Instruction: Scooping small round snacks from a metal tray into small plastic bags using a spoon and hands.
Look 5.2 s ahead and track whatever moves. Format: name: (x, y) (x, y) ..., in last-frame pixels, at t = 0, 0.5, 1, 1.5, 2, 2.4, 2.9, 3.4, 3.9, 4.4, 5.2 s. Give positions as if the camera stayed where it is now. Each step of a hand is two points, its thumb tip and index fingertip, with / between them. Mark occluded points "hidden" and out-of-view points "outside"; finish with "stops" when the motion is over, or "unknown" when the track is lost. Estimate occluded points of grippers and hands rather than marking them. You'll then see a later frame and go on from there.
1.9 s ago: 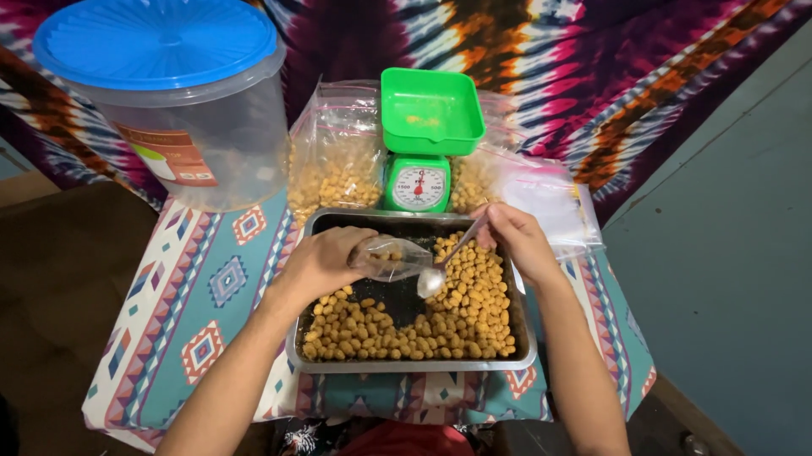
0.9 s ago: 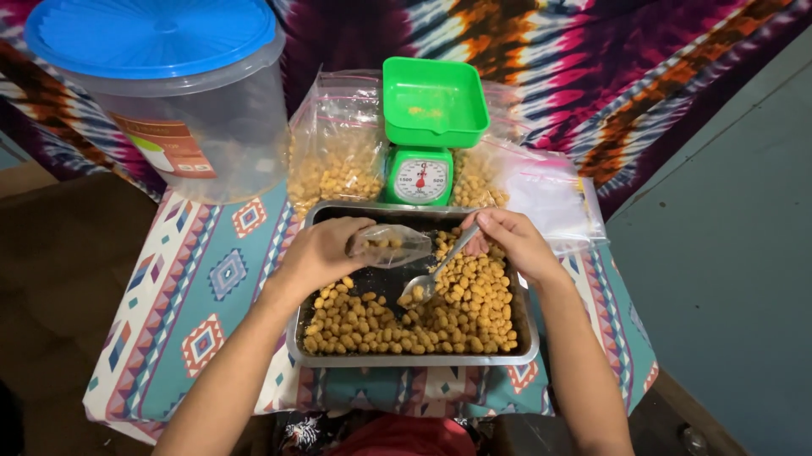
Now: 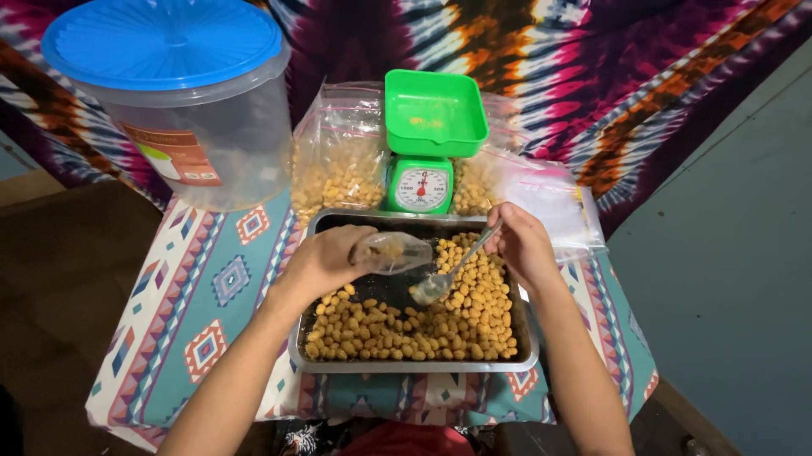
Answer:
metal spoon: (458, 265) (426, 266) (432, 271) (439, 267) (447, 240) (481, 232) (499, 264) (498, 260) (512, 257) stops
small plastic bag of snacks: (392, 253) (372, 227) (359, 213) (385, 237) (396, 254) (382, 242) (382, 238) (383, 242) (378, 252) (394, 267) (387, 269)
left hand: (382, 266)/(378, 236) (398, 252)/(383, 219) (371, 224)/(354, 198) (390, 253)/(378, 224) (381, 263)/(380, 231) (384, 251)/(382, 230) (382, 252)/(368, 224) (363, 233)/(367, 215) (372, 253)/(362, 228) (377, 275)/(379, 234) (365, 266)/(374, 246)
right hand: (505, 207)/(488, 221) (465, 228)/(449, 235) (467, 226)/(450, 235) (484, 217)/(466, 226) (504, 203)/(484, 213) (544, 193)/(526, 195) (554, 242)/(540, 242) (550, 251)/(545, 240) (540, 256)/(539, 243) (417, 256)/(404, 250) (400, 253)/(398, 243)

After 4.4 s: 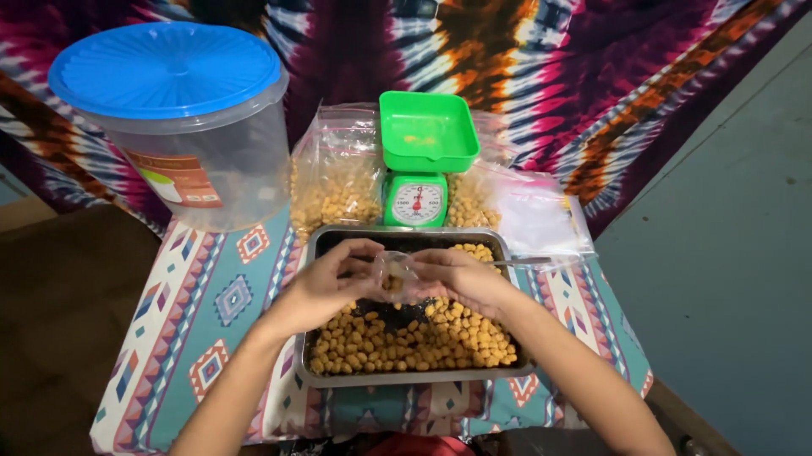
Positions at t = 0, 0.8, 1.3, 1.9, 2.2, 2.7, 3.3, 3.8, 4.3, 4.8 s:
small plastic bag of snacks: (396, 277) (389, 280) (378, 278) (374, 278) (375, 277) (393, 271) (392, 261) (391, 267) stops
left hand: (381, 286)/(380, 246) (368, 277)/(376, 258) (356, 242)/(348, 242) (355, 253)/(347, 240) (354, 251)/(352, 240) (364, 242)/(366, 233) (376, 244)/(384, 235) (360, 251)/(360, 247) (371, 252)/(360, 251) (369, 257)/(354, 257)
right hand: (418, 266)/(404, 261) (401, 264)/(399, 254) (395, 265)/(402, 263) (386, 295)/(394, 267) (386, 297)/(394, 267) (427, 222)/(420, 202) (432, 259)/(411, 250) (426, 250)/(424, 249) (428, 248)/(431, 240) (428, 247)/(432, 241)

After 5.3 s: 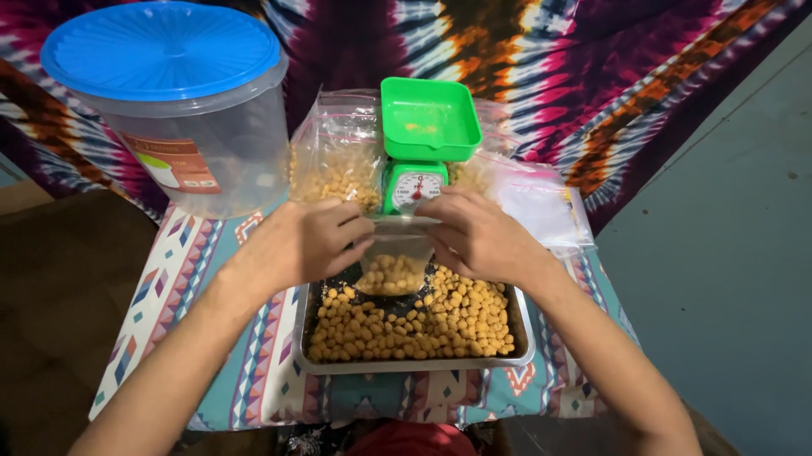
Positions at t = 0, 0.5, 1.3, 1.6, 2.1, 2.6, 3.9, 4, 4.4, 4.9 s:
left hand: (374, 244)/(356, 241) (371, 236)/(352, 233) (364, 240)/(368, 220) (359, 239)/(357, 211) (372, 232)/(365, 207) (378, 222)/(373, 219) (375, 227)/(375, 222) (372, 224)/(375, 221) (369, 217)/(369, 216) (351, 218)/(349, 220)
right hand: (427, 236)/(429, 228) (444, 240)/(450, 232) (439, 244)/(439, 234) (443, 240)/(439, 215) (445, 234)/(435, 209) (437, 231)/(430, 218) (385, 235)/(393, 230) (394, 231)/(400, 234) (432, 236)/(436, 232) (445, 254)/(448, 234)

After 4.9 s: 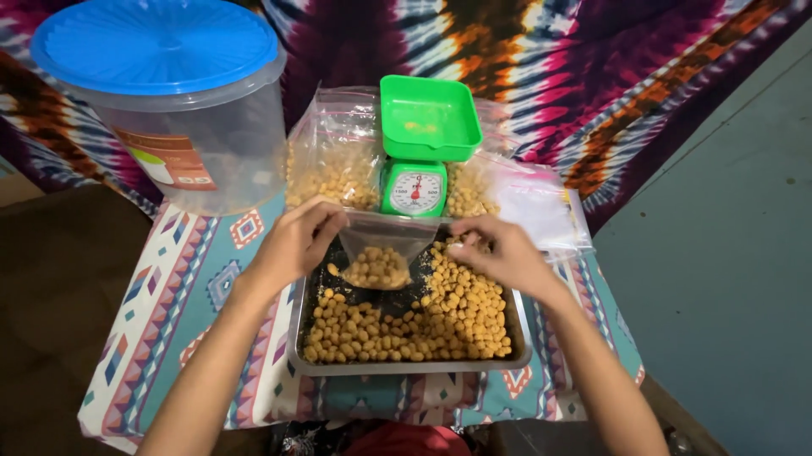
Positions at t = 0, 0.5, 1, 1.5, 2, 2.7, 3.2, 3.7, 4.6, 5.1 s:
small plastic bag of snacks: (382, 252) (406, 230) (421, 190) (421, 187) (405, 188) (415, 193) stops
left hand: (350, 216)/(348, 218) (377, 190)/(384, 191) (402, 208)/(386, 182) (383, 228)/(377, 210) (389, 223)/(364, 207) (370, 230)/(369, 221) (369, 235)/(375, 227) (407, 226)/(386, 233) (395, 172)/(387, 159) (392, 171)/(389, 167)
right hand: (444, 254)/(447, 234) (438, 224)/(420, 221) (429, 193)/(436, 193) (430, 187)/(434, 193) (413, 184)/(413, 184) (505, 225)/(507, 212) (523, 306)/(534, 278) (529, 302)/(538, 287) (530, 248)/(551, 229) (448, 193)/(454, 168)

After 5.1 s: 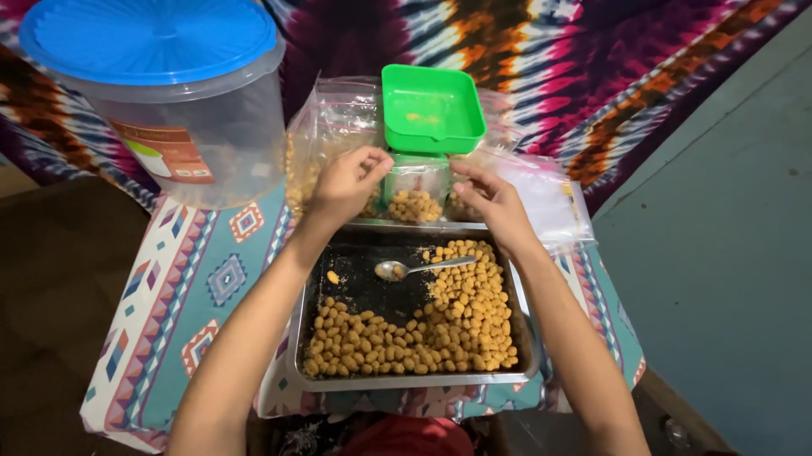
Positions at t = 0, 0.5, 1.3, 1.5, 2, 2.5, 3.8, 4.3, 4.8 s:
empty clear plastic bag: hidden hidden hidden hidden hidden hidden (541, 210) (527, 217) (441, 209)
left hand: (393, 165)/(390, 161) (385, 254)/(397, 213) (380, 172)/(460, 165) (314, 163)/(406, 146) (476, 257)/(495, 163) (442, 215)/(466, 198) (408, 224)/(391, 206) (420, 296)/(414, 220) (408, 246)/(409, 221)
right hand: (451, 188)/(456, 162) (474, 192)/(424, 181) (421, 279)/(421, 201) (519, 184)/(514, 149) (514, 200)/(451, 184) (585, 226)/(576, 149) (557, 259)/(550, 248) (560, 240)/(567, 241) (487, 188)/(489, 182)

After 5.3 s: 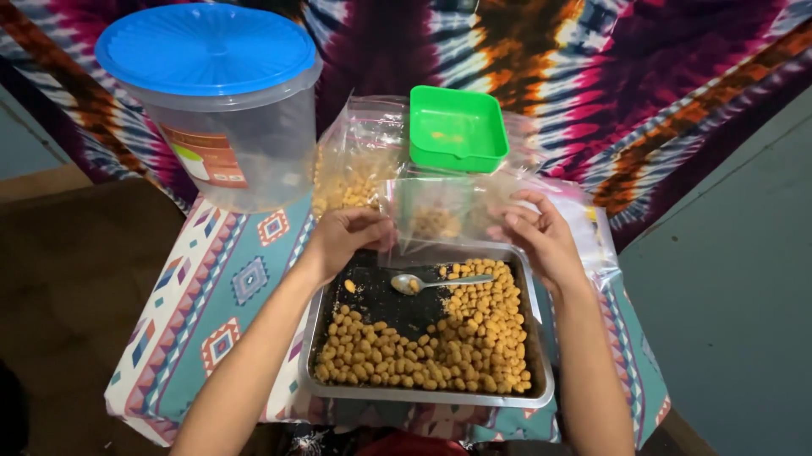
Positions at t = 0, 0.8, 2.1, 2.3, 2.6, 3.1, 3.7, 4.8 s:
empty clear plastic bag: (447, 222) (403, 262) (405, 246) (404, 244) (411, 262) (399, 240) (410, 255) (416, 261)
left hand: (390, 227)/(390, 221) (423, 268)/(412, 270) (421, 249)/(418, 263) (424, 252)/(416, 268) (424, 261)/(416, 275) (417, 239)/(402, 263) (418, 259)/(412, 285) (423, 265)/(407, 287)
right hand: (509, 218)/(518, 198) (414, 280)/(416, 279) (422, 267)/(423, 275) (425, 280)/(424, 274) (429, 272)/(435, 285) (422, 250)/(435, 271) (423, 277)/(419, 285) (426, 276)/(437, 288)

